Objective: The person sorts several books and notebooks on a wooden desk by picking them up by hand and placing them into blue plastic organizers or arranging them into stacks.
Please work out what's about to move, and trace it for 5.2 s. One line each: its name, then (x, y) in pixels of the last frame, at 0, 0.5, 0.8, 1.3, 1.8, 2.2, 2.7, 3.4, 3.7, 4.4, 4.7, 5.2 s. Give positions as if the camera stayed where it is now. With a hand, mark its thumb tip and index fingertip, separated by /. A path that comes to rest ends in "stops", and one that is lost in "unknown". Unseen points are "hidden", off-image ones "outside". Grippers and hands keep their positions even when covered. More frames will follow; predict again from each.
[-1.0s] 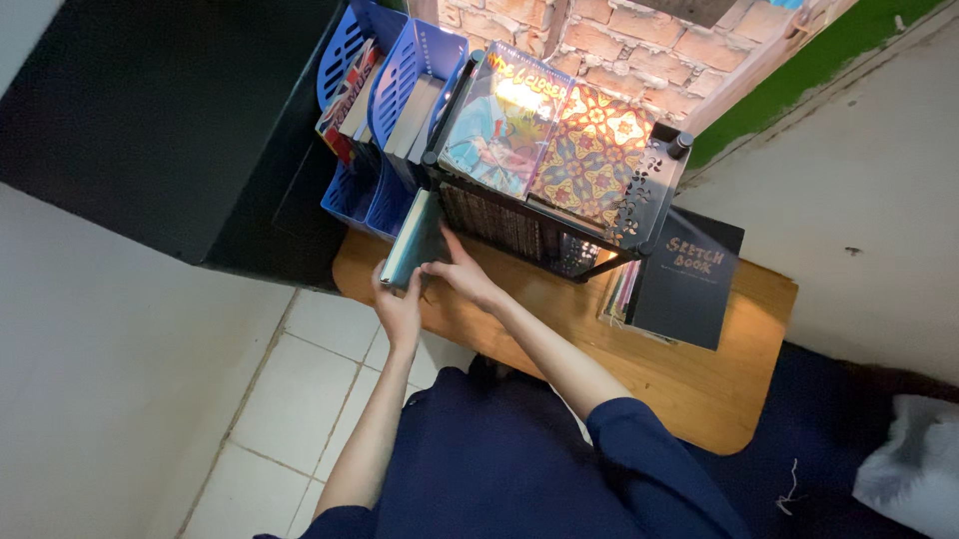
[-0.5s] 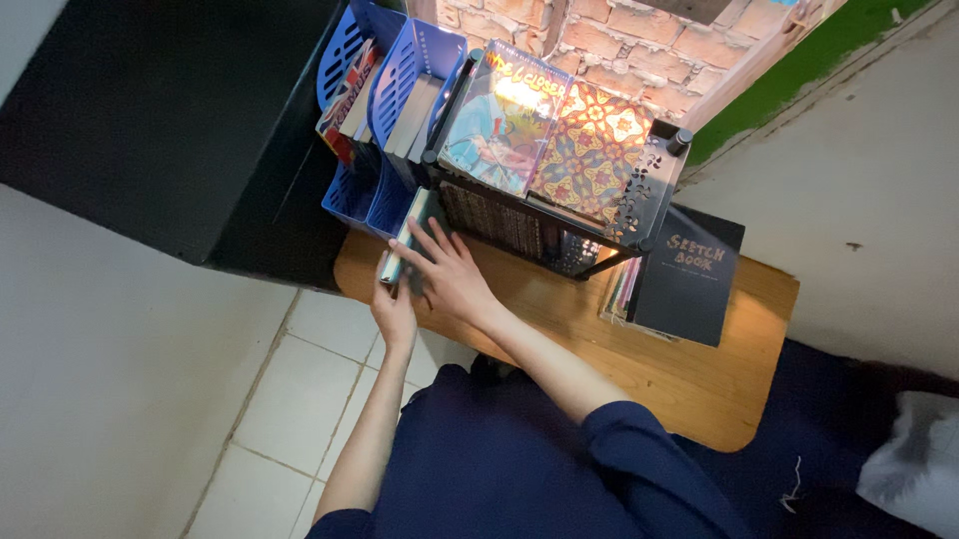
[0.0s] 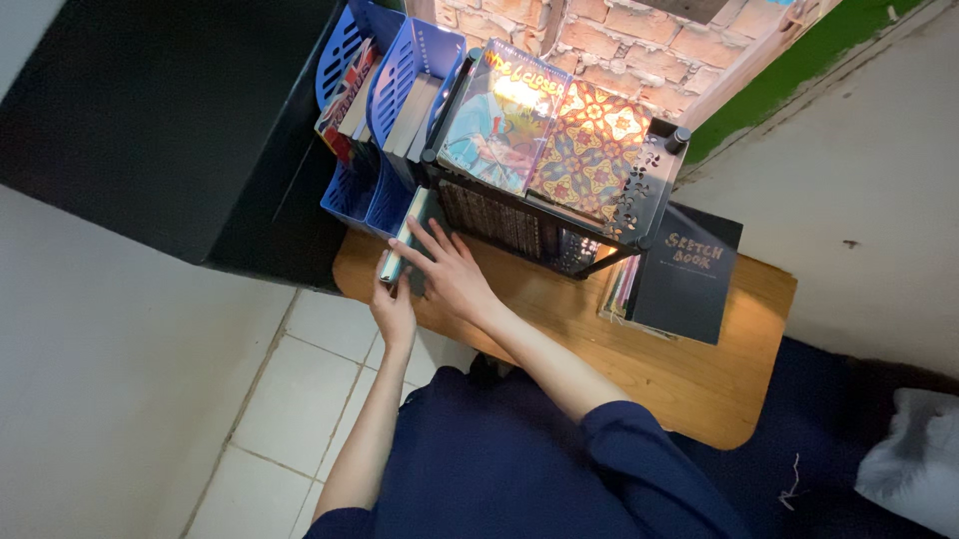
black sketch book: (685, 273) (685, 273) (685, 273) (685, 273) (685, 273) (688, 266) (688, 268) (675, 303) (672, 304) (691, 327) (689, 340) (622, 337)
left hand: (404, 271)/(385, 251) (410, 270)/(367, 255) (420, 270)/(378, 251) (571, 319)/(577, 296) (636, 330)/(650, 279) (631, 300)/(658, 273) (629, 302)/(653, 277) (610, 344)/(637, 314) (606, 348)/(640, 314) (648, 362)/(650, 319) (650, 314)/(624, 276) (595, 332)/(594, 307)
right hand: (432, 281)/(392, 241) (436, 284)/(397, 244) (496, 294)/(476, 258) (676, 331)/(685, 312) (685, 298)/(710, 276) (675, 297)/(698, 272) (675, 299)/(700, 273) (661, 333)/(688, 308) (687, 326)/(719, 321) (715, 351)/(712, 349) (721, 367)/(718, 357) (657, 348)/(659, 328)

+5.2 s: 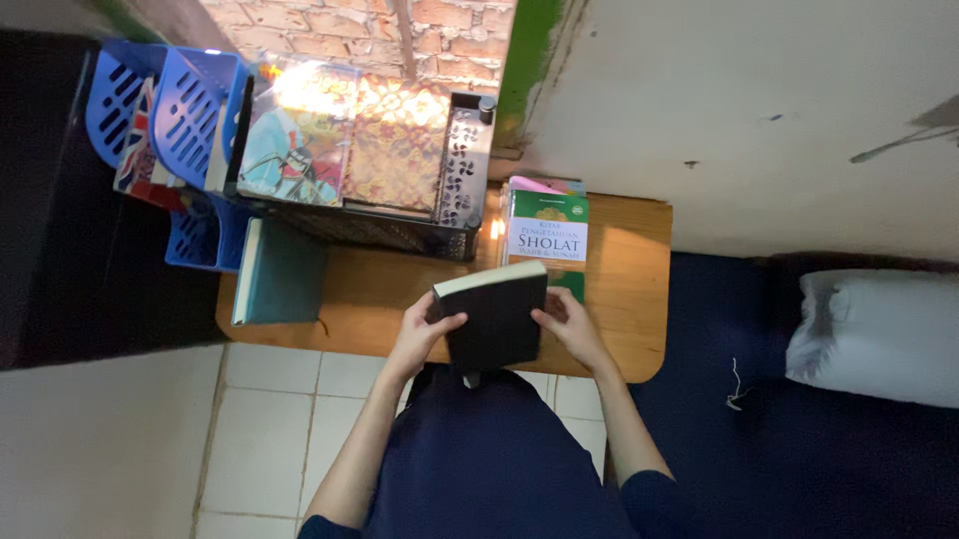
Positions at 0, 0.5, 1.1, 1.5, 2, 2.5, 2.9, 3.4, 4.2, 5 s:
black sketch book: (493, 314) (408, 331) (333, 304) (331, 301) (316, 294) (288, 284) (293, 279) stops
left hand: (462, 318)/(460, 293) (389, 344)/(381, 327) (324, 331)/(308, 317) (313, 332)/(293, 304) (294, 338)/(284, 306) (291, 334)/(265, 307) (286, 334)/(263, 305) (295, 326)/(255, 308) (476, 330)/(481, 297) (507, 302)/(496, 265)
right hand: (534, 315)/(537, 293) (438, 309)/(419, 292) (363, 277)/(329, 271) (359, 277)/(325, 265) (340, 269)/(302, 257) (295, 283)/(274, 248) (293, 276)/(312, 251) (309, 291)/(318, 255) (533, 300)/(538, 259) (540, 292)/(543, 248)

